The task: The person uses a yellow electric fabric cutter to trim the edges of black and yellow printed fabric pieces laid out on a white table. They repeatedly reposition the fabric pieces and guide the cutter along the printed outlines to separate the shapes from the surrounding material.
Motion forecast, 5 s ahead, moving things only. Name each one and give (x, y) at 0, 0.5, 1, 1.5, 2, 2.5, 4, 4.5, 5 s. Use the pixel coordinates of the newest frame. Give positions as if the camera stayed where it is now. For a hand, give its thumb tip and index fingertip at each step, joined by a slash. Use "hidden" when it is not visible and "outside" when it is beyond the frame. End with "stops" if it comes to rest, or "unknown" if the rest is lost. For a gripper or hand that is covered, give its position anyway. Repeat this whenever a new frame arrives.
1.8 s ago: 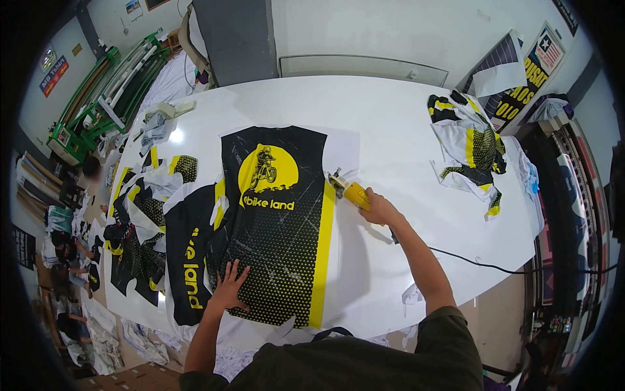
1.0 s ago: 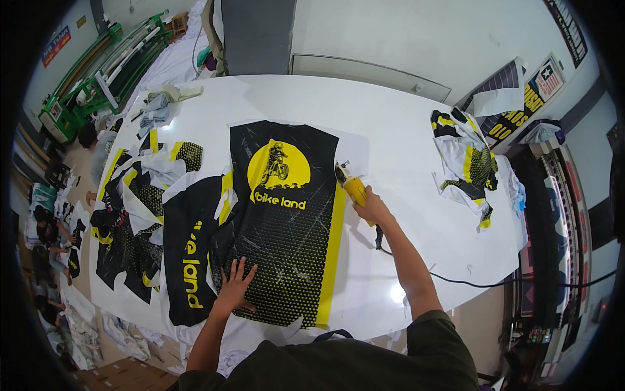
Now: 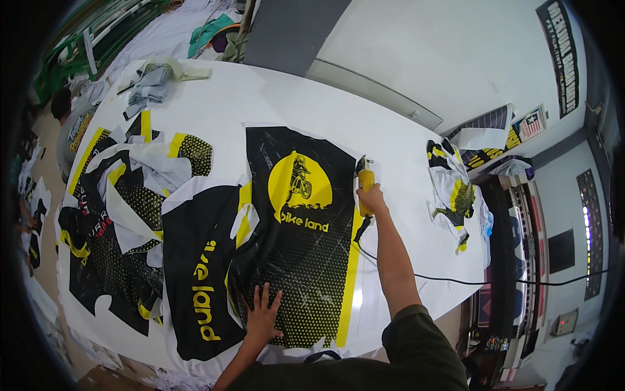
yellow electric fabric cutter: (365, 179) (383, 165) (406, 255) (375, 329) (357, 329) (358, 316) (362, 277) (359, 272) (351, 261)
black jersey panel with yellow biker logo: (298, 237) (307, 234) (287, 244) (283, 267) (283, 280) (274, 275) stops
left hand: (282, 336)/(281, 293) (280, 330)/(284, 291) (316, 280)/(304, 258) (266, 318)/(267, 278) (258, 325)/(259, 280) unknown
right hand: (358, 191)/(375, 187) (373, 167)/(382, 164) (401, 257)/(408, 260) (372, 344)/(384, 337) (352, 345)/(365, 340) (353, 333)/(366, 326) (365, 295)/(374, 281) (362, 289)/(372, 276) (352, 280)/(364, 269)

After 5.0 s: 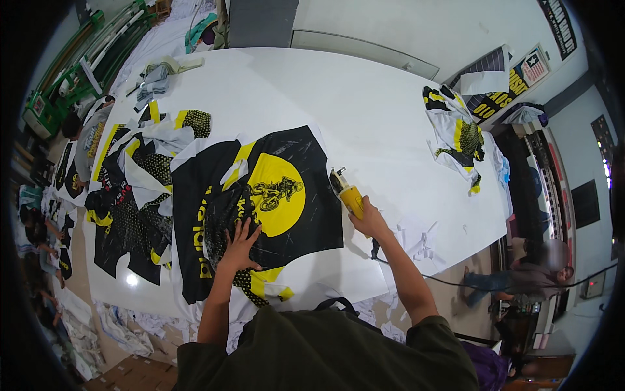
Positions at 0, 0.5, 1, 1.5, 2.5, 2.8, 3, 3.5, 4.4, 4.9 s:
yellow electric fabric cutter: (349, 196) (342, 180) (343, 168) (341, 180) (329, 155) (326, 147) (323, 140) (349, 166) (396, 210) (409, 207)
black jersey panel with yellow biker logo: (270, 207) (270, 207) (270, 207) (270, 207) (270, 207) (270, 207) (270, 207) (274, 239) (144, 213) (145, 204)
black sleeve piece with yellow lettering: (196, 223) (196, 223) (196, 223) (196, 223) (196, 223) (196, 223) (196, 223) (196, 223) (196, 223) (337, 215)
right hand: (352, 216)/(363, 204) (339, 197)/(355, 189) (338, 184)/(355, 178) (343, 201)/(357, 188) (332, 173)/(342, 160) (329, 164)/(338, 151) (327, 156)/(335, 144) (351, 176)/(357, 174) (402, 219)/(401, 219) (410, 214)/(408, 215)

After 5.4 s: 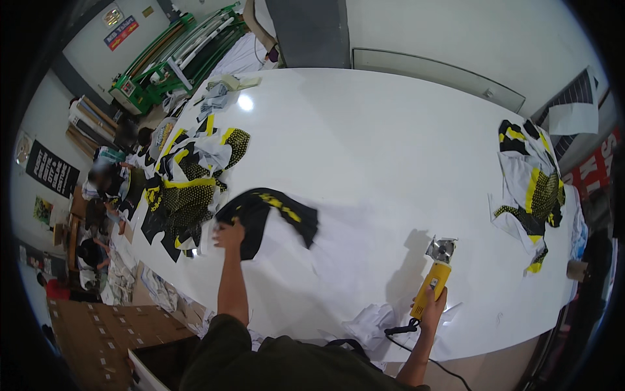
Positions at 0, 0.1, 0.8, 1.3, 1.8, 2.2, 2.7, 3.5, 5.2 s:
yellow electric fabric cutter: (435, 277) (431, 276) (434, 343) (452, 358) (370, 334) (342, 338) (336, 323) (332, 283) (380, 268)
black sleeve piece with yellow lettering: (266, 210) (249, 204) (239, 212) (242, 216) (256, 251) (258, 254) (259, 253) (259, 253) (256, 264)
left hand: (240, 215)/(222, 218) (232, 219)/(213, 218) (237, 291)/(224, 254) (323, 221)/(311, 198) (320, 301)/(314, 277) (294, 317)/(290, 296) unknown
right hand: (431, 286)/(432, 286) (425, 287)/(427, 287) (424, 351)/(431, 346) (441, 365)/(447, 363) (363, 354)/(383, 344) (336, 356)/(355, 346) (329, 340)/(348, 332) (329, 302)/(345, 295) (370, 285)/(385, 279)

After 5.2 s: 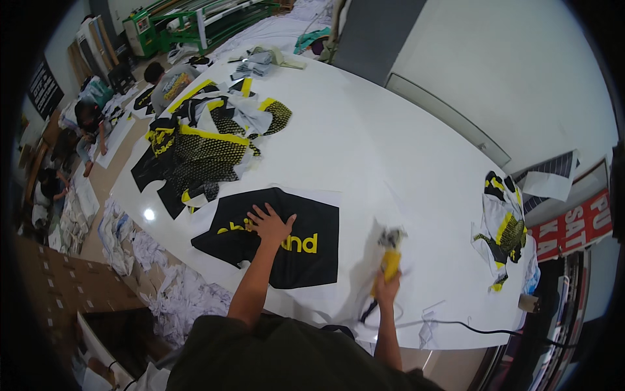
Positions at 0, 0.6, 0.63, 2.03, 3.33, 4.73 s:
yellow electric fabric cutter: (391, 259) (412, 360) (411, 358) (359, 331) (384, 279) (373, 298)
black sleeve piece with yellow lettering: (273, 238) (371, 230) (372, 226) (341, 228) (341, 228) (304, 221)
left hand: (297, 220)/(270, 207) (384, 231)/(384, 209) (386, 225)/(385, 203) (320, 299)/(325, 258) (322, 300)/(327, 260) (280, 277)/(280, 234)
right hand: (381, 272)/(392, 269) (399, 366)/(408, 366) (400, 364)/(408, 364) (346, 344)/(363, 344) (374, 292)/(387, 294) (365, 313)/(380, 310)

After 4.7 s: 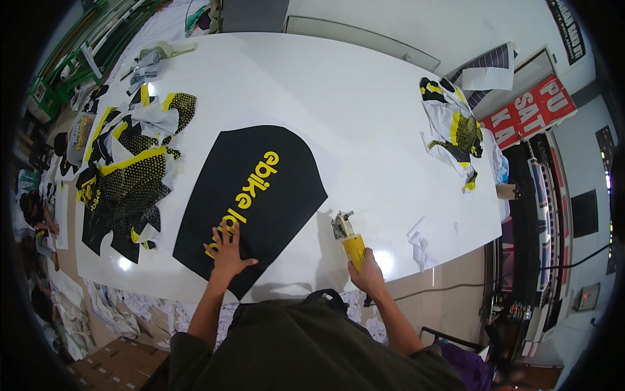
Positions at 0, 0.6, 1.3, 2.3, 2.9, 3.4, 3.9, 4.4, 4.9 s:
yellow electric fabric cutter: (353, 245) (345, 224) (335, 204) (329, 163) (325, 147) (321, 145) (318, 143) (306, 132) (292, 123)
right hand: (351, 263)/(364, 253) (346, 243)/(359, 232) (336, 222)/(350, 214) (333, 181)/(344, 169) (331, 162)/(337, 150) (329, 158)/(335, 146) (327, 158)/(333, 145) (318, 146)/(323, 131) (308, 136)/(306, 119)

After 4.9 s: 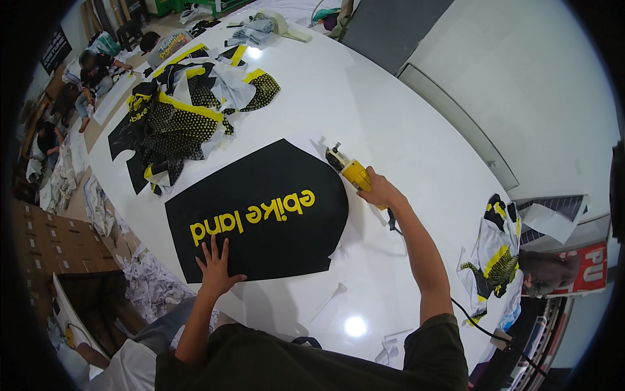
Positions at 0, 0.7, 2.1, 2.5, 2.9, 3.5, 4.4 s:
yellow electric fabric cutter: (353, 172) (337, 156) (330, 151) (384, 292) (341, 368) (390, 365) (425, 349)
black sleeve piece with yellow lettering: (257, 215) (257, 215) (264, 225) (226, 189) (204, 143) stops
curved white fabric offcut: (317, 147) (317, 147) (317, 147) (317, 147) (317, 147) (348, 368) hidden
right hand: (359, 193)/(368, 176) (348, 176)/(351, 154) (326, 167)/(342, 162) (371, 303)/(377, 303) (327, 373)/(332, 374) (385, 368)/(385, 369) (479, 269)/(489, 271)

